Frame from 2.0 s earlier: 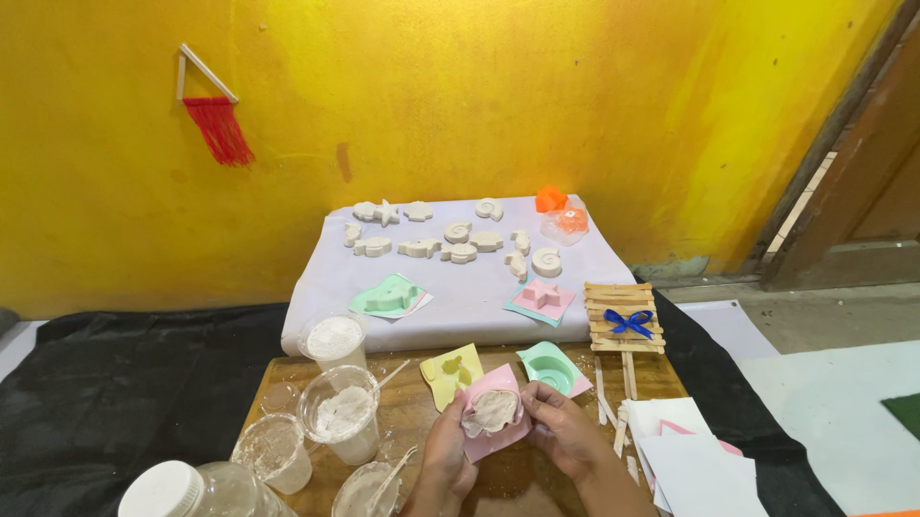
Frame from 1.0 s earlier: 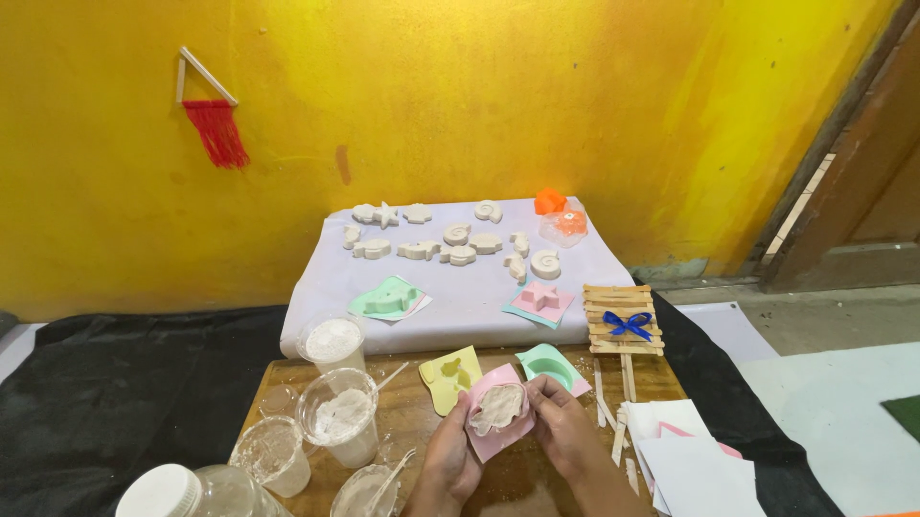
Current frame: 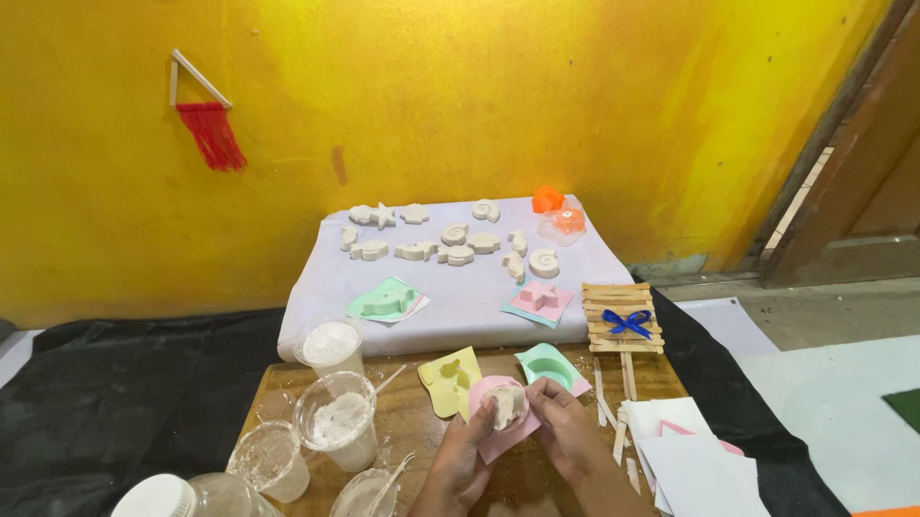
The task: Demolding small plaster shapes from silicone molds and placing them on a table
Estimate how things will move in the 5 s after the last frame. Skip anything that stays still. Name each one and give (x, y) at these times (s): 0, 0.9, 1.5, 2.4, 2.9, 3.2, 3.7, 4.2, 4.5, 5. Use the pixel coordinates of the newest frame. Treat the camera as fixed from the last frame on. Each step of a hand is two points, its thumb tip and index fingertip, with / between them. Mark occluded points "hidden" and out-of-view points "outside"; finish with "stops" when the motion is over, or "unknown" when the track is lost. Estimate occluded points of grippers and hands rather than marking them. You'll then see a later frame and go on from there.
pink silicone mold: (503, 416) (491, 389) (491, 385) (499, 386) (500, 382) (508, 373) (505, 377) (509, 372) (512, 368) (514, 366)
white plaster fish: (506, 406) (472, 399) (471, 395) (475, 401) (469, 402) (473, 402) (471, 402) (474, 402) (477, 402) (485, 402)
left hand: (492, 400)/(509, 387) (480, 401)/(485, 383) (489, 406)/(480, 383) (485, 407)/(486, 392) (490, 406)/(483, 392) (489, 407)/(478, 388) (498, 411)/(466, 381) (500, 413)/(470, 378) (501, 416)/(473, 378) (507, 421)/(478, 380)
right hand: (529, 389)/(533, 403) (489, 422)/(495, 401) (501, 407)/(511, 414) (518, 394)/(518, 398) (501, 410)/(518, 408) (507, 403)/(521, 406) (503, 408)/(512, 398) (506, 407)/(514, 404) (515, 401)/(520, 397) (531, 387)/(529, 385)

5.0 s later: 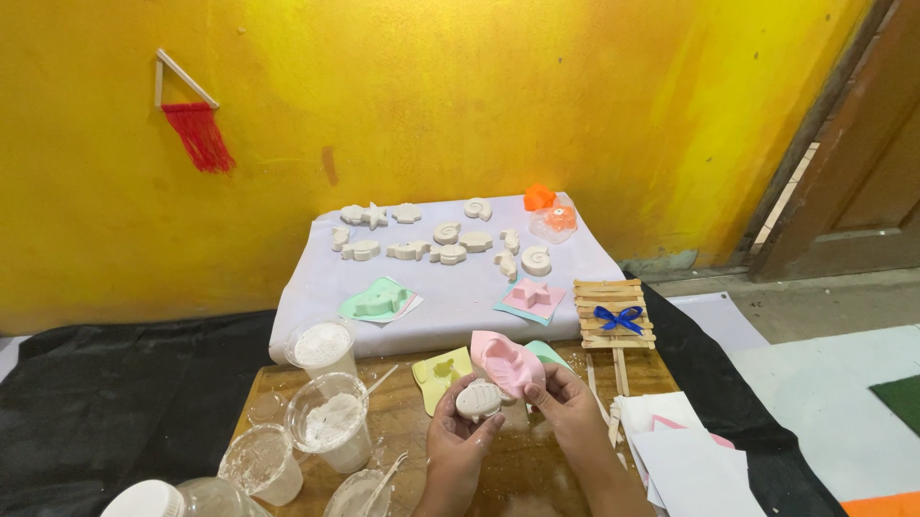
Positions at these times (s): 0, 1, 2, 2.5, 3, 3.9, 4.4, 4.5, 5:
pink silicone mold: (507, 363) (554, 360) (524, 379) (515, 391) (520, 352) (494, 366) stops
white plaster fish: (480, 399) (483, 401) (478, 397) (475, 394) (446, 391) (466, 395) (502, 406) (503, 407) (513, 421)
left hand: (502, 418)/(472, 377) (500, 420)/(471, 385) (494, 419)/(464, 383) (493, 414)/(458, 382) (467, 405)/(428, 381) (485, 411)/(450, 382) (516, 426)/(488, 389) (519, 429)/(484, 384) (491, 413)/(507, 409)
right hand: (525, 384)/(523, 381) (553, 362)/(569, 348) (523, 390)/(533, 355) (520, 397)/(525, 358) (541, 368)/(548, 360) (529, 380)/(521, 382) (518, 411)/(508, 388) (519, 411)/(511, 389) (520, 420)/(510, 390)

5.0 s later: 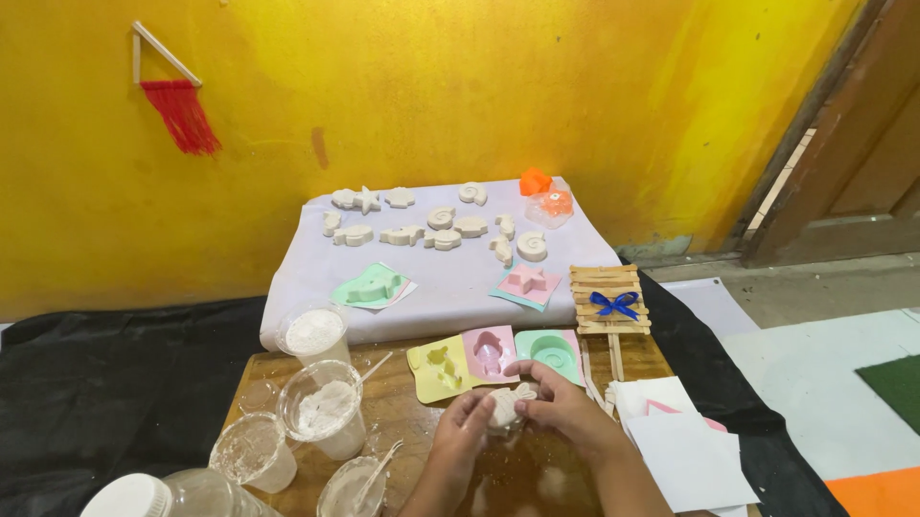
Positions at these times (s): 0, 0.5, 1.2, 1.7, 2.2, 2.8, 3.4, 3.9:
white plaster fish: (507, 406) (484, 397) (471, 391) (474, 387) (467, 380) stops
small wooden craft stick: (597, 393) (597, 393) (602, 363) (542, 366) (518, 381) (524, 375) (494, 382) (492, 386)
left hand: (486, 399)/(502, 394) (486, 399)/(482, 392) (459, 394)/(470, 383) (470, 399)/(468, 377) (466, 390)/(464, 367) (459, 388)/(458, 375) (462, 387)/(464, 377) (463, 388)/(465, 380)
right hand: (515, 405)/(505, 376) (610, 360)/(599, 357) (606, 367)/(605, 376) (550, 361)/(556, 357) (521, 388)/(525, 374) (517, 380)/(516, 381) (499, 384)/(499, 400) (495, 390)/(494, 397)

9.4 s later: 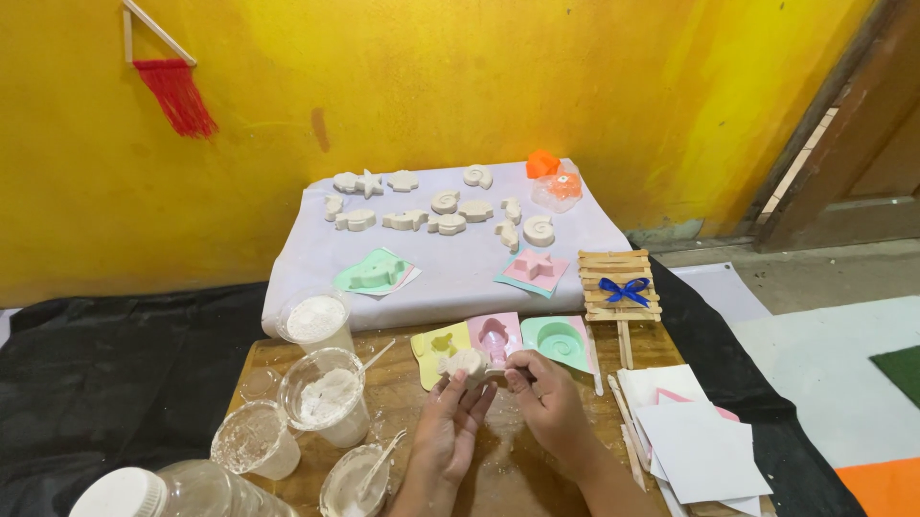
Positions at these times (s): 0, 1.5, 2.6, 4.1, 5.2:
white plaster fish: (463, 365) (463, 367) (475, 371) stops
small wooden craft stick: (496, 373) (494, 376) (503, 372) (519, 371) (497, 406)
left hand: (463, 375)/(463, 370) (462, 377)/(463, 371) (470, 382)/(474, 372) (488, 381)/(482, 375) (470, 379)/(484, 377)
right hand: (506, 374)/(501, 377) (502, 374)/(501, 379) (512, 369)/(507, 376) (497, 387)/(500, 381) (482, 412)/(489, 376)

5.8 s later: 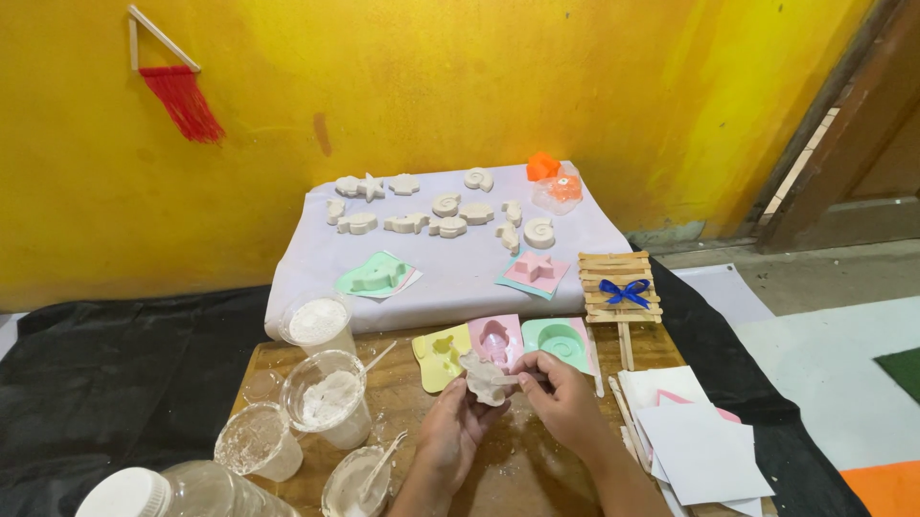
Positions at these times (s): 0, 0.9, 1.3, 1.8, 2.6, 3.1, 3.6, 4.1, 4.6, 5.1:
white plaster fish: (484, 379) (484, 382) (490, 387) (493, 390) stops
left hand: (462, 382)/(487, 369) (466, 380)/(484, 371) (470, 383)/(490, 375) (474, 386)/(495, 380) (477, 388)/(500, 382) stops

